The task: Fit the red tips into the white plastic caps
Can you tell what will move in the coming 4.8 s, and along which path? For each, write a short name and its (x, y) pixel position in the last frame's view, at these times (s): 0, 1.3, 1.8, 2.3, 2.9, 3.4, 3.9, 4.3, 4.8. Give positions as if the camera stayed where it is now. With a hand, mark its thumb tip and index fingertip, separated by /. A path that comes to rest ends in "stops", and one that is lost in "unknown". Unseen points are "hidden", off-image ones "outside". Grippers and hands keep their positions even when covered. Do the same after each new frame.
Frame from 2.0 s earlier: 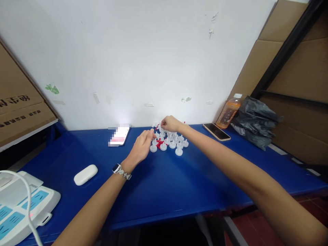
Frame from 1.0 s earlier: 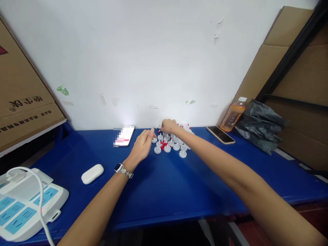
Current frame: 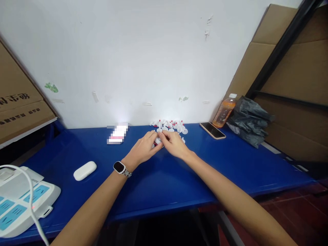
white plastic cap: (158, 140) (149, 134) (157, 124) (151, 130) (151, 130) hidden hidden hidden hidden
white plastic cap: hidden hidden hidden hidden (151, 123) (152, 129) (158, 139) (160, 142) (160, 139)
left hand: (163, 142)/(159, 143) (154, 135)/(151, 139) (156, 132)/(151, 125) (148, 132)/(147, 132) (145, 133)/(146, 135) (152, 136)/(150, 124) (160, 143)/(158, 141) (162, 145)/(160, 144) (161, 143)/(158, 141)
right hand: (159, 134)/(166, 143) (156, 128)/(161, 136) (159, 123)/(163, 126) (153, 128)/(153, 127) (154, 125)/(151, 123) (155, 130)/(158, 132) (159, 134)/(166, 142) (160, 134)/(166, 142) (161, 130)/(167, 140)

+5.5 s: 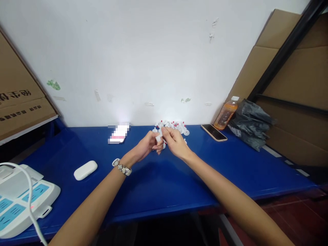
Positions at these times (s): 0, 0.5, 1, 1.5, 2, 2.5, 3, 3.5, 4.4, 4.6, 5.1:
white plastic cap: (159, 137) (157, 136) (150, 136) (156, 139) (178, 128) (179, 130) hidden hidden hidden hidden hidden
white plastic cap: hidden hidden hidden hidden hidden hidden (188, 132) (186, 132) (165, 135) (163, 137) (155, 136)
left hand: (159, 133)/(158, 145) (162, 139)/(154, 147) (153, 137)/(149, 140) (160, 142)/(155, 143) (165, 141)/(163, 137) (166, 143)/(163, 145) (167, 135)/(166, 138) (179, 132)/(178, 135) (167, 140)/(163, 139) (164, 141)/(161, 141) (159, 137)/(153, 144)
right hand: (162, 128)/(162, 139) (160, 131)/(166, 142) (166, 131)/(168, 134) (159, 135)/(160, 138) (180, 126)/(181, 127) (180, 130)/(179, 131) (185, 122)/(183, 123) (187, 133)/(188, 134) (166, 130)/(173, 140) (164, 128)/(170, 141) (164, 121)/(170, 134)

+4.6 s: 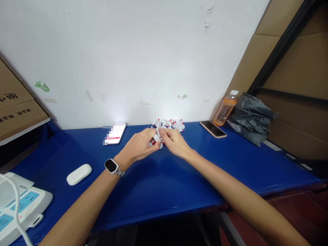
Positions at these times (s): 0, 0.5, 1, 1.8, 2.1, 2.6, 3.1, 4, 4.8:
white plastic cap: (157, 137) (149, 136) (148, 142) (164, 148) (165, 148) (178, 148) hidden hidden hidden
white plastic cap: hidden hidden hidden hidden hidden hidden (180, 128) (182, 126) (161, 134)
left hand: (160, 141)/(156, 141) (154, 138)/(148, 145) (151, 147)/(151, 144) (158, 151)/(157, 147) (158, 152)/(157, 149) (166, 153)/(165, 150) (173, 139)/(171, 141) (168, 138)/(166, 139) (164, 136)/(164, 128)
right hand: (158, 128)/(165, 141) (158, 121)/(165, 133) (154, 136)/(156, 136) (168, 147)/(165, 148) (167, 145)/(165, 144) (181, 148)/(179, 144) (185, 130)/(180, 126) (182, 130)/(181, 130) (165, 130)/(166, 136)

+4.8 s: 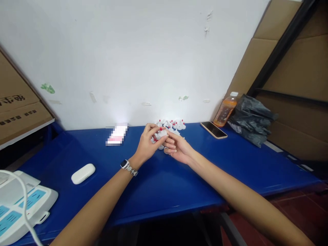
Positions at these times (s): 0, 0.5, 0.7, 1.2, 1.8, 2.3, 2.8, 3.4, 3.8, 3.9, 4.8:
white plastic cap: (162, 134) (159, 136) (155, 135) (156, 132) (150, 132) (157, 136) (178, 128) (182, 134) hidden hidden hidden
white plastic cap: hidden hidden hidden hidden hidden hidden hidden hidden (180, 125) (180, 124) (167, 136)
left hand: (166, 136)/(166, 128) (161, 138)/(161, 137) (157, 135)/(157, 135) (157, 127)/(154, 137) (149, 129)/(150, 137) (159, 136)/(159, 136) (165, 129)/(164, 130) (168, 135)/(168, 139) (167, 136)/(167, 140) (167, 136)/(166, 140) (169, 136)/(169, 135)
right hand: (166, 130)/(168, 136) (158, 127)/(166, 137) (158, 131)/(162, 142) (157, 133)/(164, 142) (158, 132)/(166, 141) (160, 133)/(162, 138) (180, 125)/(180, 127) (183, 130)/(182, 132) (178, 127)/(181, 123) (178, 126)/(182, 121) (166, 141)/(167, 135)

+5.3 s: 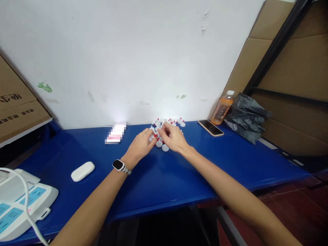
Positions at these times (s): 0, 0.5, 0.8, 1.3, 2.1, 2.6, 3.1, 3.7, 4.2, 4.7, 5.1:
white plastic cap: (153, 137) (155, 140) (158, 133) (157, 129) (141, 131) (138, 129) (142, 130) hidden hidden hidden (146, 131)
white plastic cap: hidden hidden hidden hidden hidden hidden hidden hidden (159, 122) (153, 132) (154, 138)
left hand: (159, 137)/(158, 139) (160, 141)/(159, 139) (161, 133)/(161, 130) (158, 121)/(156, 134) (145, 135)/(143, 130) (143, 131)/(137, 123) (142, 131)/(139, 127) (148, 132)/(150, 132) (148, 131)/(148, 132) (157, 131)/(157, 134) (158, 138)/(158, 142)
right hand: (159, 131)/(161, 135) (157, 134)/(162, 144) (161, 127)/(166, 139) (159, 130)/(164, 138) (155, 137)/(157, 137) (139, 127)/(143, 128) (145, 128)/(146, 129) (159, 122)/(161, 122) (155, 121)/(161, 119) (154, 137)/(151, 130) (157, 134)/(160, 138)

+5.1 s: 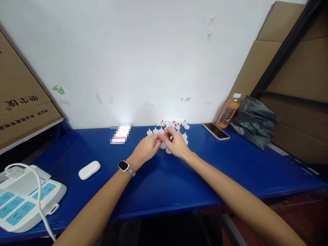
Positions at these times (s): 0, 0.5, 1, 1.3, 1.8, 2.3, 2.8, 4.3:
white plastic cap: (157, 139) (160, 138) (158, 133) (144, 129) (154, 132) (158, 136) (156, 121) hidden
left hand: (161, 140)/(161, 144) (165, 142)/(164, 138) (163, 133)/(163, 135) (144, 122)/(147, 134) (158, 133)/(159, 131) (162, 138)/(158, 129) (154, 132)/(150, 125) (152, 132)/(151, 128)
right hand: (160, 136)/(163, 140) (163, 130)/(167, 140) (165, 127)/(167, 138) (178, 119)/(179, 132) (164, 138)/(163, 139) (160, 133)/(160, 134) (157, 119)/(158, 120) (156, 121)/(158, 120)

